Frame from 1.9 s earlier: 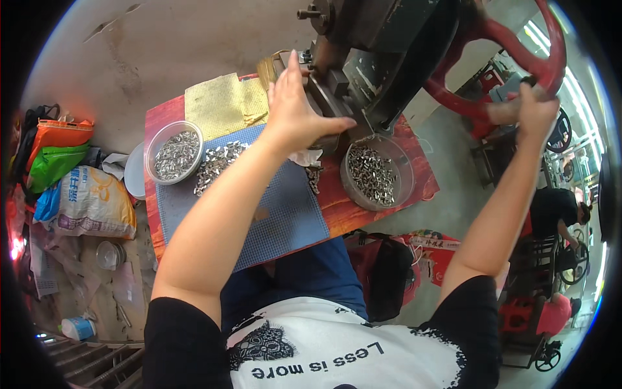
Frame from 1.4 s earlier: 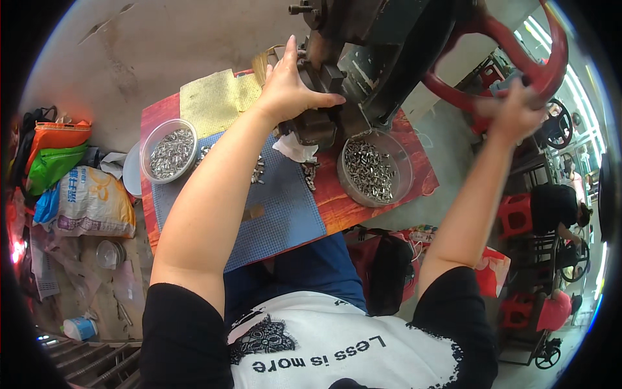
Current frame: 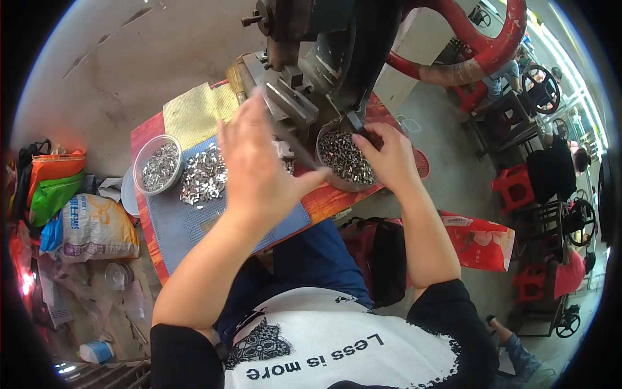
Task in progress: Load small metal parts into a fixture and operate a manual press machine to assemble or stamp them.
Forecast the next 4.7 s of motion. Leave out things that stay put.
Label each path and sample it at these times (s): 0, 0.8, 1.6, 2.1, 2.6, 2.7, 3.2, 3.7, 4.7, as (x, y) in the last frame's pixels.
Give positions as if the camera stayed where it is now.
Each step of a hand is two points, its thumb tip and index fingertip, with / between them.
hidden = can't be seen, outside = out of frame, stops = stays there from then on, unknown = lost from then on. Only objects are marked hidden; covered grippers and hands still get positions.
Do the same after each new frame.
dark slotted metal fixture bar: (361, 127) (279, 168) (229, 219) (212, 235) (212, 236) (212, 236) (212, 236) (213, 233) (219, 230)
flat gray metal cover strip: (289, 138) (222, 173) stops
left hand: (316, 173)/(265, 92) (215, 209)/(215, 202) (182, 180)/(181, 173) (209, 219)/(211, 212) (193, 196)/(192, 187) (165, 167)/(163, 160) (200, 224)/(194, 220) (224, 237)/(215, 228) (197, 210)/(195, 206)
right hand: (355, 139)/(364, 132) (295, 173)/(296, 173) (253, 220)/(249, 201) (241, 207)/(233, 203) (214, 187)/(216, 179) (179, 162)/(182, 155) (192, 201)/(184, 196) (221, 185)/(217, 180) (251, 218)/(250, 212)

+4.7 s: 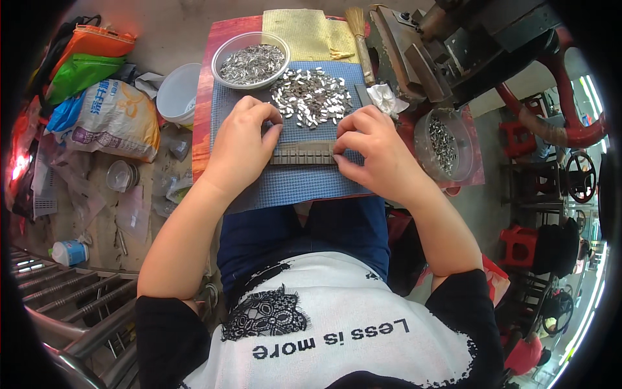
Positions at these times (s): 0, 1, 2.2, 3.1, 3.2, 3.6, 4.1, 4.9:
left hand: (277, 127)/(275, 122) (283, 132)/(280, 125) (297, 125)/(294, 118) (289, 120)/(287, 115) (289, 119)/(286, 114) (294, 144)/(290, 137) (290, 156)/(285, 149) (297, 127)/(294, 119)
right hand: (340, 160)/(342, 153) (323, 133)/(325, 126) (330, 135)/(330, 125) (312, 122)/(318, 117) (314, 125)/(319, 118) (324, 155)/(319, 132) (326, 140)/(322, 129) (314, 158)/(316, 149)

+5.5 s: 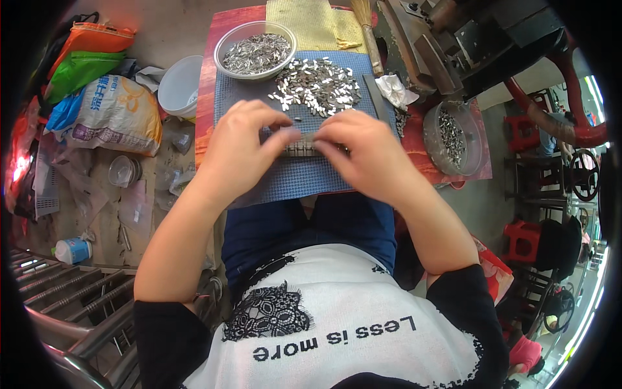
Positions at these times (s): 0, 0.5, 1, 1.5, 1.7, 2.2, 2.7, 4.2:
dark slotted metal fixture bar: (311, 150) (314, 147) (314, 147) (314, 147) (314, 147) (314, 147) (314, 147) (289, 147)
left hand: (289, 137)/(284, 125) (280, 127)/(272, 104) (263, 65)/(264, 46) (258, 58)/(258, 51) (251, 56)/(256, 47) (251, 52)/(255, 44) (261, 44)/(264, 36) (285, 153)/(271, 141)
right hand: (324, 143)/(325, 136) (354, 125)/(354, 120) (352, 115)/(352, 111) (259, 41)/(270, 42) (254, 45)/(258, 45) (253, 42)/(260, 46) (254, 32)/(256, 37) (285, 137)/(294, 130)

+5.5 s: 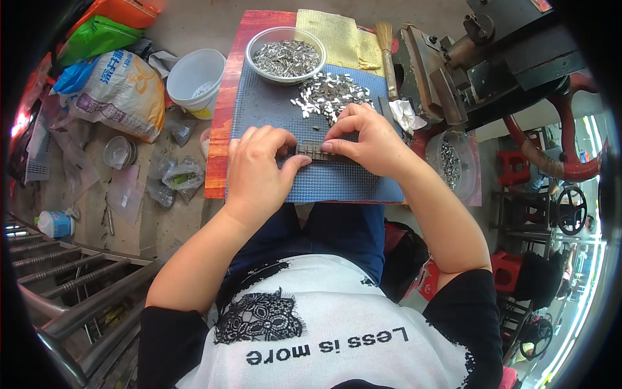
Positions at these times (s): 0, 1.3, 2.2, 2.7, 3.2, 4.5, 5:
dark slotted metal fixture bar: (316, 154) (329, 156) (329, 156) (319, 158) (321, 165) (433, 94) (436, 96)
flat gray metal cover strip: (388, 114) (388, 114) (385, 121) (323, 150) (330, 158) (452, 91) (459, 94)
left hand: (304, 159)/(291, 150) (302, 161)/(291, 152) (301, 153)/(292, 145) (297, 146)/(294, 146) (303, 164)/(294, 151) (449, 131)/(434, 52) (446, 127)/(430, 46)
right hand: (325, 150)/(329, 142) (359, 142)/(360, 139) (384, 133)/(389, 125) (339, 161)/(337, 146) (342, 169)/(341, 152) (455, 88)/(449, 95) (555, 152)/(564, 158)

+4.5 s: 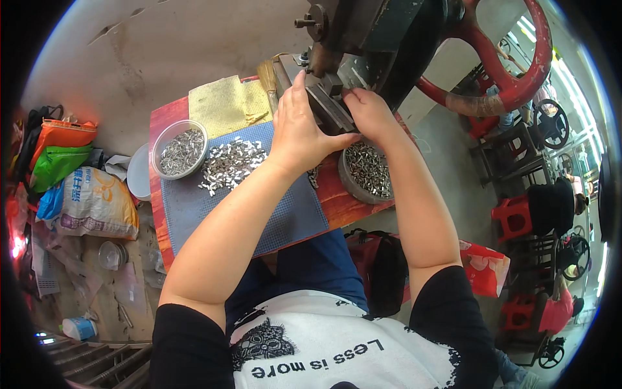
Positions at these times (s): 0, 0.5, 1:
dark slotted metal fixture bar: (328, 107) (328, 109) (319, 89)
flat gray metal cover strip: (327, 101) (329, 103) (319, 83)
left hand: (352, 138)/(299, 72) (347, 135)/(293, 68) (339, 108)/(290, 51)
right hand: (343, 90)/(346, 98) (489, 86)/(503, 85) (524, 47)/(529, 47)

